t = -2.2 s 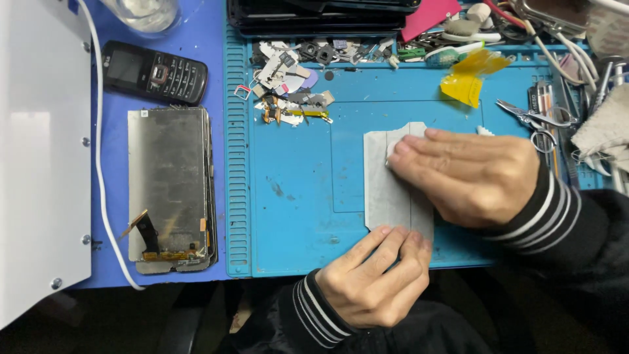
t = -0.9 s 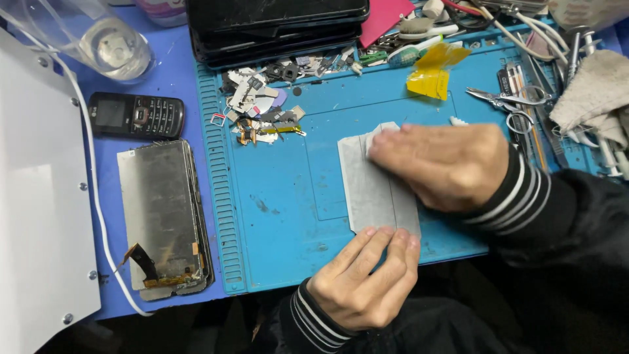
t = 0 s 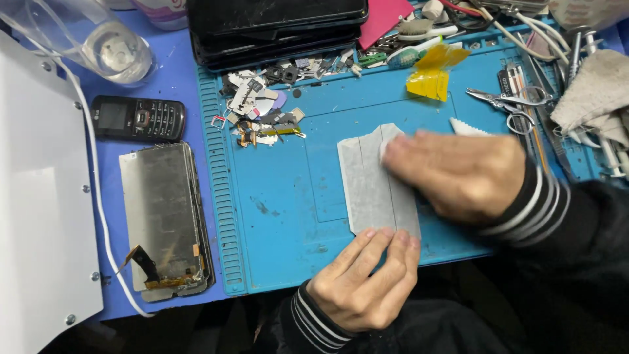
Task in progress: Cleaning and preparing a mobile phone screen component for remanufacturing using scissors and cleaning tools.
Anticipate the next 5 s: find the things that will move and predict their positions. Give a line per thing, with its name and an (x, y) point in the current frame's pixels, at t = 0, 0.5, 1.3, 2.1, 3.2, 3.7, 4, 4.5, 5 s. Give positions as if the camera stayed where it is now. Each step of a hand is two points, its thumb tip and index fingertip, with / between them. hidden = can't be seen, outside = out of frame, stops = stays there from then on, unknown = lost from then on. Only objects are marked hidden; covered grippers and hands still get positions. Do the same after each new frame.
phone screen panel covered in white tape: (377, 185) (377, 185) (380, 187) (378, 189) (406, 188) (408, 192) (397, 174) (352, 205) (344, 206)
small white cleaning wad: (384, 150) (394, 148) (381, 180) (365, 137) hidden hidden hidden hidden hidden
small silver scissors: (504, 102) (504, 102) (504, 102) (504, 102) (504, 102) (504, 102) (504, 102) (504, 102) (516, 95)
left hand: (408, 255)/(417, 239) (408, 255)/(415, 240) (412, 261)/(418, 242) (408, 257)/(417, 243) (441, 279)/(460, 277) (404, 297)/(412, 319) (417, 298)/(413, 295) (384, 265)/(320, 207) (372, 249)/(316, 199)
right hand: (408, 169)/(390, 151) (421, 168)/(401, 150) (404, 205)/(386, 184) (385, 158)/(369, 140) (491, 214)/(466, 183) (437, 222)/(423, 205) (440, 209)/(428, 178) (406, 274)/(398, 259) (548, 136)/(569, 112)

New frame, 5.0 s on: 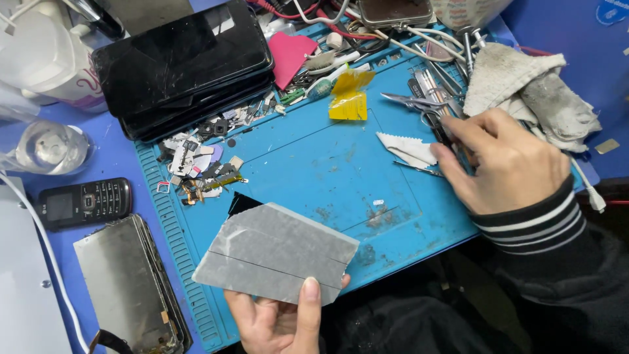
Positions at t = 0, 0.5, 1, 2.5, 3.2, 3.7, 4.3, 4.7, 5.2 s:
phone screen panel covered in white tape: (275, 253) (278, 253) (287, 255) (235, 256) (253, 255) (248, 259) (256, 261) (250, 265) (249, 267)
metal scalpel: hidden (430, 105) hidden (325, 128) (303, 147) (302, 144) (306, 136) (317, 124) (301, 173)
small silver scissors: (421, 104) (382, 102) stops
left hand: (311, 289)/(246, 253) (310, 287)/(250, 251) (310, 290)/(254, 250) (228, 246)/(194, 200) (284, 257)/(274, 254) (268, 256)/(240, 207) (241, 243)/(215, 204) (237, 243)/(210, 214) (237, 240)/(213, 194)
right hand: (445, 141)/(453, 117) (452, 120)/(461, 113) (444, 126)/(461, 131) (375, 116)/(337, 129) (329, 163)/(324, 156) (330, 161)/(325, 154) (336, 149)/(322, 140) (334, 141)/(324, 126) (306, 169)/(300, 173)

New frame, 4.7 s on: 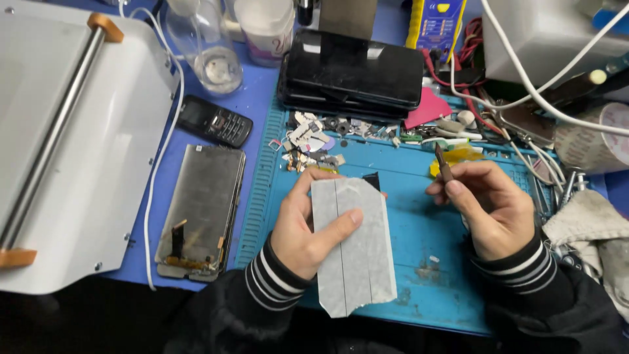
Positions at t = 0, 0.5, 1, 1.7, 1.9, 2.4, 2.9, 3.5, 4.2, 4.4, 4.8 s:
phone screen panel covered in white tape: (353, 244) (346, 245) (349, 251) (345, 252) (345, 252) (342, 252) (346, 252) (352, 261) (355, 258) (355, 256) (350, 258)
metal scalpel: (445, 169) (414, 199) (405, 202) (405, 211) (407, 212) (427, 200) (410, 212) (406, 231) (410, 210) (407, 209) (403, 211)
left hand: (356, 220)/(343, 187) (356, 219)/(351, 174) (364, 224)/(361, 187) (363, 219)/(360, 191) (363, 220)/(361, 190) (360, 218)/(356, 189) (365, 220)/(365, 192) (367, 233)/(364, 204) (369, 233)/(355, 172) (374, 234)/(351, 164) (322, 182)/(358, 178)
right hand: (454, 190)/(451, 174) (424, 198)/(418, 198) (418, 201)/(415, 199) (414, 206)/(412, 199) (414, 207)/(412, 199) (432, 195)/(431, 185) (417, 207)/(415, 198) (420, 227)/(415, 218) (424, 213)/(421, 200) stops

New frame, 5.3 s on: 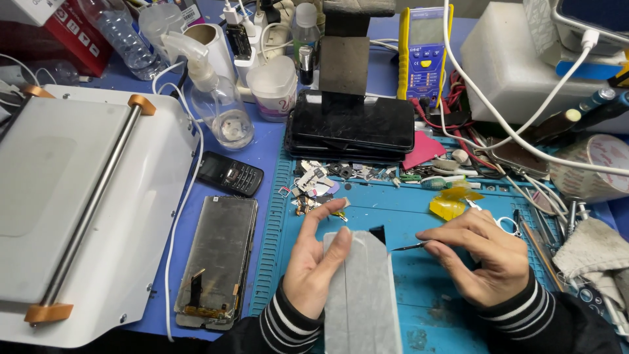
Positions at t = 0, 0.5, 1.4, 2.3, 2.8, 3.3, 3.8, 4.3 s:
phone screen panel covered in white tape: (360, 298) (367, 271) (368, 265) stops
metal scalpel: (413, 246) (430, 229) (423, 235) (433, 231) (420, 247) (415, 258) (427, 244) (412, 264)
left hand: (346, 234)/(341, 203) (359, 253)/(361, 222) (356, 252)/(357, 215) (352, 247)/(353, 211) (357, 249)/(360, 214) (350, 245)/(355, 212) (353, 244)/(353, 209) (354, 246)/(358, 215)
right hand: (428, 249)/(425, 236) (445, 234)/(442, 222) (432, 233)/(428, 225) (439, 228)/(435, 220) (432, 244)/(424, 233) (429, 255)/(420, 244) (434, 239)/(431, 235) (422, 259)/(415, 248)

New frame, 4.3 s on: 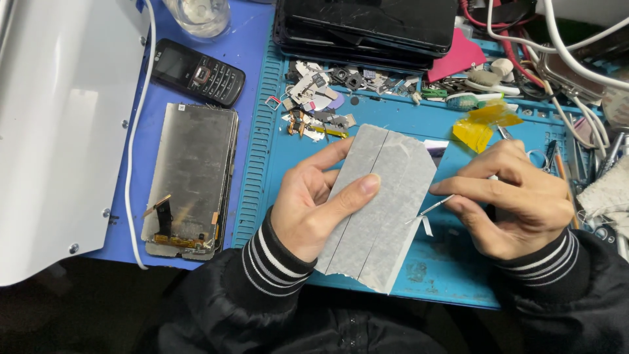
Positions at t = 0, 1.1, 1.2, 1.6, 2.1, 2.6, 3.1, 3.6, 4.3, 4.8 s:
phone screen panel covered in white tape: (378, 206) (376, 202) (376, 203) (367, 192) (371, 195) (375, 200) (368, 191) (368, 186) (377, 175) (372, 164)
metal scalpel: (433, 207) (429, 210) (429, 210) (436, 197) (540, 148) (426, 219) (416, 224) (423, 209) (427, 210) (411, 224)
left hand: (369, 188)/(374, 145) (368, 185)/(367, 140) (368, 185)/(367, 140) (357, 175)/(358, 131) (364, 178)/(360, 131) (367, 184)/(363, 140) (356, 173)/(357, 131) (362, 187)/(353, 128) (371, 201)/(363, 135) (363, 189)/(353, 122)
right hand: (447, 203)/(441, 190) (445, 204)/(438, 193) (443, 205)/(436, 194) (448, 190)/(443, 188) (546, 145)/(534, 147) (436, 211)/(433, 199) (412, 227)/(405, 220) (432, 202)/(430, 195) (436, 205)/(432, 195) (417, 219)/(417, 214)

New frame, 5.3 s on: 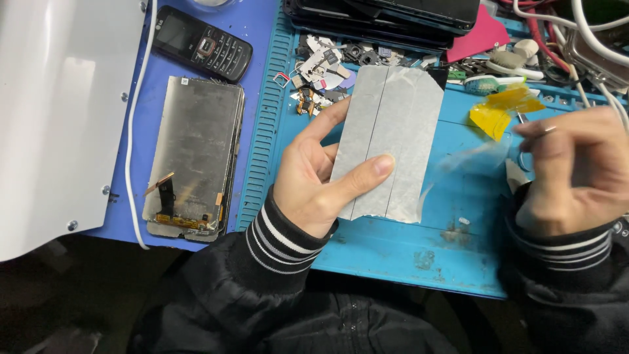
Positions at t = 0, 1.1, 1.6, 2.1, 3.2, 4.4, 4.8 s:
phone screen panel covered in white tape: (387, 144) (398, 153) (380, 138) (378, 141) (383, 156) (369, 144) (393, 165)
metal scalpel: (548, 131) (436, 212) (490, 203) (501, 215) (486, 242) (510, 261) (574, 231)
left hand: (383, 170)/(365, 99) (390, 182)/(376, 105) (378, 166)/(353, 96) (383, 176)/(340, 102) (390, 184)/(343, 110) (380, 171)/(329, 102) (395, 179)/(351, 106)
right hand: (557, 130)/(548, 133) (437, 204)/(439, 197) (491, 206)/(481, 186) (436, 205)/(440, 166) (443, 223)/(461, 216) (452, 222)/(458, 211) (539, 178)/(555, 159)

